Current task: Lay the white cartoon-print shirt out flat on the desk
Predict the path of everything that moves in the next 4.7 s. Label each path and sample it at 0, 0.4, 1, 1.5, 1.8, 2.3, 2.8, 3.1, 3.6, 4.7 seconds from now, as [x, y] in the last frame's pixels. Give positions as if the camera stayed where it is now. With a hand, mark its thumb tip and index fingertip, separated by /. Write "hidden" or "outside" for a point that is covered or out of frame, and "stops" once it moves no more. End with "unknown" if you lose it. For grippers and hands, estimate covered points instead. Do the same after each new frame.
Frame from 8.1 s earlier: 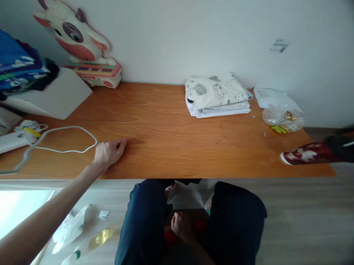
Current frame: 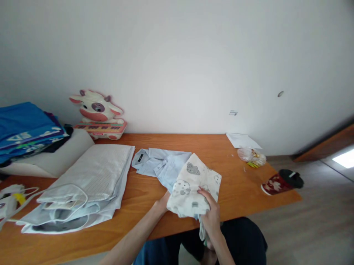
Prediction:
white cartoon-print shirt: [195, 188] [227, 184] [217, 195] [216, 194] [215, 192] [206, 192] [184, 191] [206, 197] [204, 196] [204, 193]
light blue shirt: hidden [186, 170] [161, 164] [100, 165] [97, 168] stops
right hand: [201, 203]/[198, 190] [222, 197]/[221, 192] [222, 204]/[220, 195] [219, 204]/[220, 194] [211, 202]/[213, 191] [201, 204]/[202, 192] [187, 210]/[187, 192] [224, 224]/[234, 211] [232, 238]/[235, 228] [247, 245]/[253, 238]

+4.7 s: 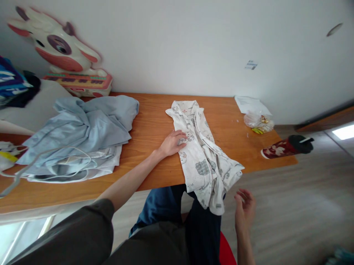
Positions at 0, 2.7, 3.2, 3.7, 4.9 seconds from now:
white cartoon-print shirt: [202, 155] [193, 140] [194, 147] [196, 155] [188, 161]
left hand: [186, 144]/[188, 139] [183, 131]/[181, 142] [181, 127]/[177, 139] [196, 136]/[186, 145] [141, 194]/[129, 189]

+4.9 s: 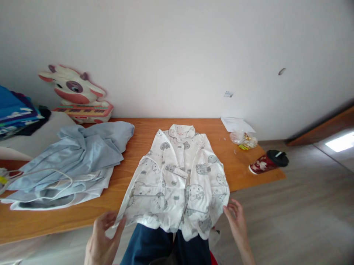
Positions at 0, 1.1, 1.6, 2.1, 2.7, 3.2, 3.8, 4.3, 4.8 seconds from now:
light blue shirt: [80, 153] [80, 153] [83, 157] [74, 147] [61, 145] [52, 149] stops
stack of folded white shirts: [72, 191] [72, 191] [65, 193] [54, 184] [76, 176] [73, 175] stops
left hand: [126, 219]/[115, 214] [166, 171]/[168, 172] [101, 177]/[92, 165] [93, 171]/[78, 157] [117, 139]/[113, 135] [145, 165]/[146, 156] [103, 153]/[94, 144] [158, 177]/[161, 165] [143, 194]/[144, 188]
right hand: [225, 207]/[230, 200] [223, 179]/[222, 184] [205, 163]/[207, 156] [202, 166]/[202, 159] [202, 165]/[202, 159] [202, 165]/[202, 159] [202, 167]/[202, 160] [201, 168]/[202, 157] [208, 184]/[208, 175]

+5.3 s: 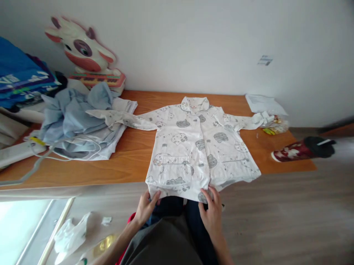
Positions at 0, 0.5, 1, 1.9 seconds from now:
left hand: [161, 193]/[160, 200] [131, 158]/[131, 158] [118, 117]/[118, 114] [153, 136]/[156, 124]
right hand: [204, 200]/[202, 191] [197, 211]/[194, 201] [188, 212]/[182, 211] [195, 146]/[199, 132]

